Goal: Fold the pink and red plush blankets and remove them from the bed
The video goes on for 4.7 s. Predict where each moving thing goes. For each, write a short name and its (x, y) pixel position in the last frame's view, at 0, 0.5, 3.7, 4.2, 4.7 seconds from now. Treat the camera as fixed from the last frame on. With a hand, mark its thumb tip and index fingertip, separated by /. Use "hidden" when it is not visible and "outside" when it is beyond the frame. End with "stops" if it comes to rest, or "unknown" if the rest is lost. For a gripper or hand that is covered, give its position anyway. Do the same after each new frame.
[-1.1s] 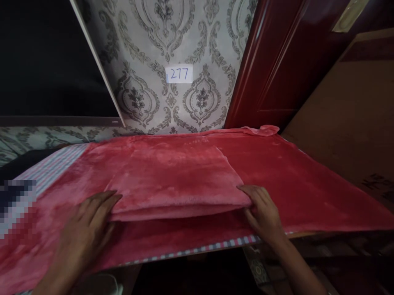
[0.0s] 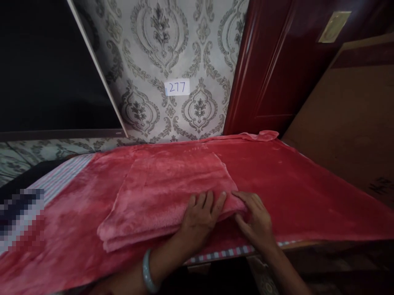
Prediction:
folded pink plush blanket: (174, 197) (178, 181) (175, 193) (175, 192) (180, 193)
left hand: (210, 210)/(223, 195) (204, 150)/(203, 145) (123, 196)/(123, 196) (139, 175)/(134, 172) (142, 157)/(137, 160)
right hand: (237, 211)/(231, 195) (247, 205)/(239, 193) (225, 193)/(219, 178) (219, 167)/(217, 162) (214, 155)/(212, 156)

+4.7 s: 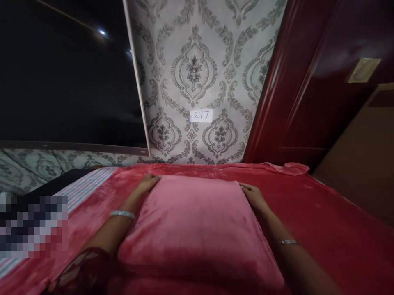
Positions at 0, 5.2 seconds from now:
right hand: (237, 185)/(234, 185) (260, 271)/(249, 240)

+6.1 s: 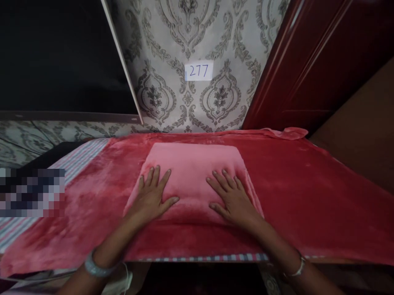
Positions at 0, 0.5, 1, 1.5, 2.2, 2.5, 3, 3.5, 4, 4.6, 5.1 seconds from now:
left hand: (178, 196)/(170, 171) (175, 198)/(168, 173) (173, 195)/(167, 172) (189, 210)/(193, 187) (184, 213)/(196, 193) (184, 212)/(197, 192) (179, 194)/(186, 178) (189, 170)/(195, 159) (187, 162)/(190, 152) (175, 147)/(171, 147) (168, 147)/(169, 148)
right hand: (209, 201)/(206, 178) (209, 203)/(207, 179) (224, 194)/(226, 176) (196, 182)/(187, 168) (198, 178)/(193, 164) (213, 159)/(213, 149) (190, 201)/(180, 184) (190, 208)/(177, 191) (189, 208)/(177, 191) (210, 151)/(212, 148) (211, 153)/(213, 151)

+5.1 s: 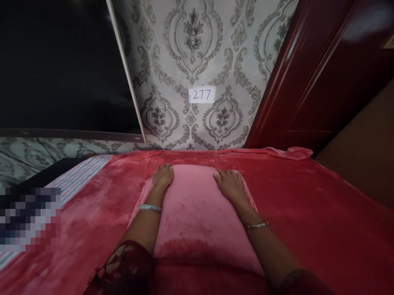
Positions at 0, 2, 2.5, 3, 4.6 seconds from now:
folded pink plush blanket: (197, 213) (209, 208) (211, 212) (213, 218) (199, 213)

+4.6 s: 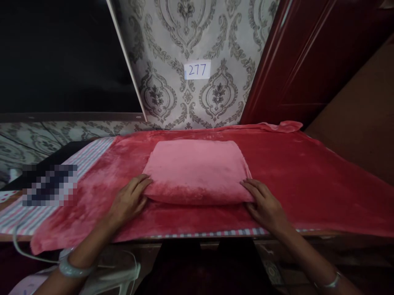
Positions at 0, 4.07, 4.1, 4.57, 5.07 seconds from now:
folded pink plush blanket: (197, 172) (199, 178) stops
left hand: (143, 192)/(151, 181) (150, 182)/(147, 179) (150, 182)/(147, 179) (149, 182)/(148, 180) (151, 174)/(150, 177)
right hand: (251, 198)/(240, 182) (252, 189)/(255, 180) (253, 189)/(255, 180) (252, 188)/(252, 181) (231, 174)/(231, 160)

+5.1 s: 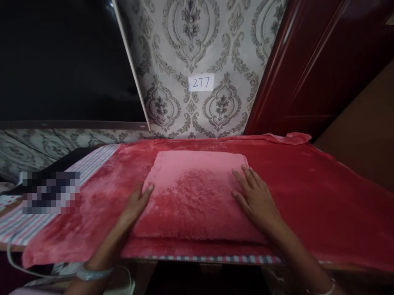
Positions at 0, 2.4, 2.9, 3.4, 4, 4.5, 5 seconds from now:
folded pink plush blanket: (200, 195) (205, 192) (203, 190) (202, 187) (197, 186) (200, 193) (200, 196)
right hand: (235, 190)/(235, 174) (218, 161)/(218, 162) unknown

